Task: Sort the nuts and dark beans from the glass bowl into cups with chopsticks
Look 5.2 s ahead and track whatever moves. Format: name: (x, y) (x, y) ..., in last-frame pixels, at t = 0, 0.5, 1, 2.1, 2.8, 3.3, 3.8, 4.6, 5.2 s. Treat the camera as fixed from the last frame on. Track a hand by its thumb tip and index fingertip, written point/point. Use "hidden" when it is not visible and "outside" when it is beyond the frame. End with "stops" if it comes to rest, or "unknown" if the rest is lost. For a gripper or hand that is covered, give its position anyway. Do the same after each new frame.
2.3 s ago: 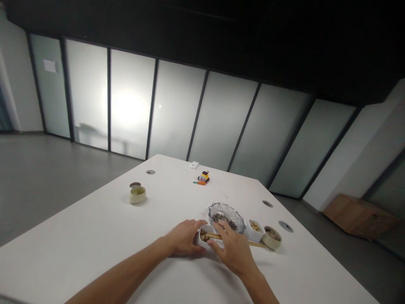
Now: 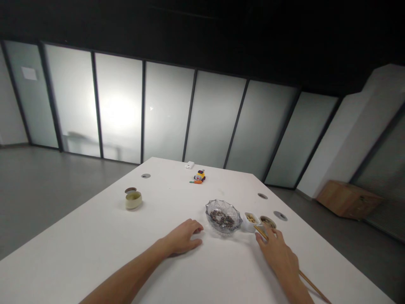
wooden chopsticks: (289, 262) (290, 258) (290, 260) (291, 259) (285, 243) (235, 207) (245, 216) (233, 217) (230, 216)
round pale green ceramic cup: (134, 200) (134, 200) (134, 200) (137, 198) (176, 208) (196, 220) stops
left hand: (199, 243)/(202, 234) (172, 198)/(165, 184) (171, 203)/(168, 196) (144, 194)/(135, 188) (180, 211)/(179, 200) (200, 224)/(200, 215) (197, 227)/(197, 210) (198, 230)/(200, 214) (200, 230)/(201, 214)
right hand: (260, 231)/(262, 225) (266, 232)/(268, 231) (267, 233)/(267, 232) (268, 232)/(269, 233) (277, 226)/(266, 233) (236, 189)/(230, 198) (242, 207)/(237, 214) (233, 209)/(229, 216) (229, 212)/(227, 216)

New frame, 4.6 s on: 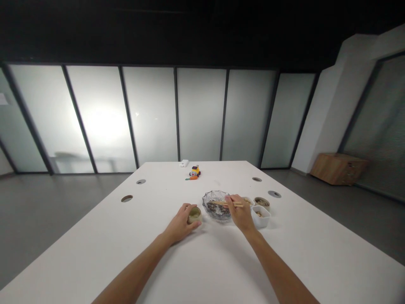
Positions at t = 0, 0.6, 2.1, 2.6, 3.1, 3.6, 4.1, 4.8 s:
right hand: (226, 196)/(224, 204) (223, 200)/(223, 204) (225, 198)/(223, 204) (234, 191)/(231, 196) (233, 192)/(230, 198) (226, 195)/(223, 201) (232, 194)/(231, 199) (227, 197)/(226, 203)

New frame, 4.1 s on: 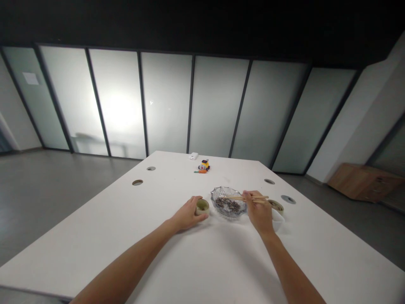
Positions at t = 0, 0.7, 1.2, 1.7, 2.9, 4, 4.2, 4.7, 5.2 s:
wooden chopsticks: (244, 198) (240, 201) (243, 197) (244, 197) (235, 203) (239, 200) (241, 200) (243, 197) (235, 202)
right hand: (245, 192)/(242, 197) (239, 195)/(236, 201) (248, 190)/(243, 195) (249, 189)/(243, 195) (233, 198)/(231, 204) (237, 196)/(235, 201) (239, 194)/(236, 200) (245, 191)/(240, 196) (234, 198)/(231, 203)

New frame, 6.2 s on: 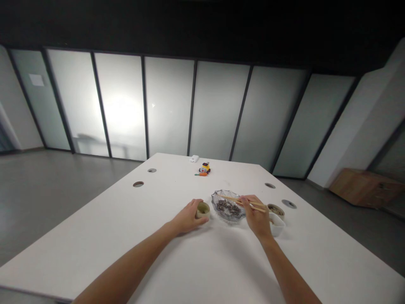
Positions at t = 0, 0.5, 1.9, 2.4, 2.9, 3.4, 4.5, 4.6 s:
right hand: (243, 197)/(238, 202) (244, 196)/(238, 202) (237, 199)/(234, 204) (234, 201)/(232, 207) (239, 198)/(236, 204) (243, 196)/(238, 201) (245, 194)/(241, 201) (241, 196)/(238, 203)

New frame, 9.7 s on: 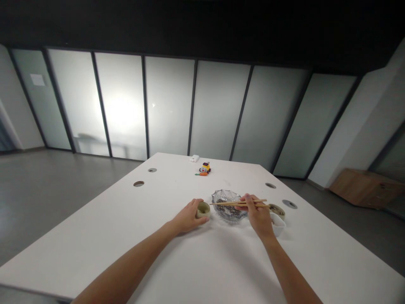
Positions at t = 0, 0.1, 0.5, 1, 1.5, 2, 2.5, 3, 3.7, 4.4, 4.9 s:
wooden chopsticks: (240, 203) (239, 203) (240, 206) (235, 206) (236, 206) (238, 204) (238, 205) (243, 210) (238, 210) (252, 210) (247, 208)
right hand: (245, 194)/(240, 201) (247, 193)/(242, 200) (242, 197)/(239, 204) (234, 200)/(231, 204) (235, 200)/(232, 204) (235, 201)/(233, 205) (235, 202)/(232, 205) (237, 208)/(234, 205) (238, 207)/(235, 209) (253, 200)/(248, 204) (248, 200)/(248, 205)

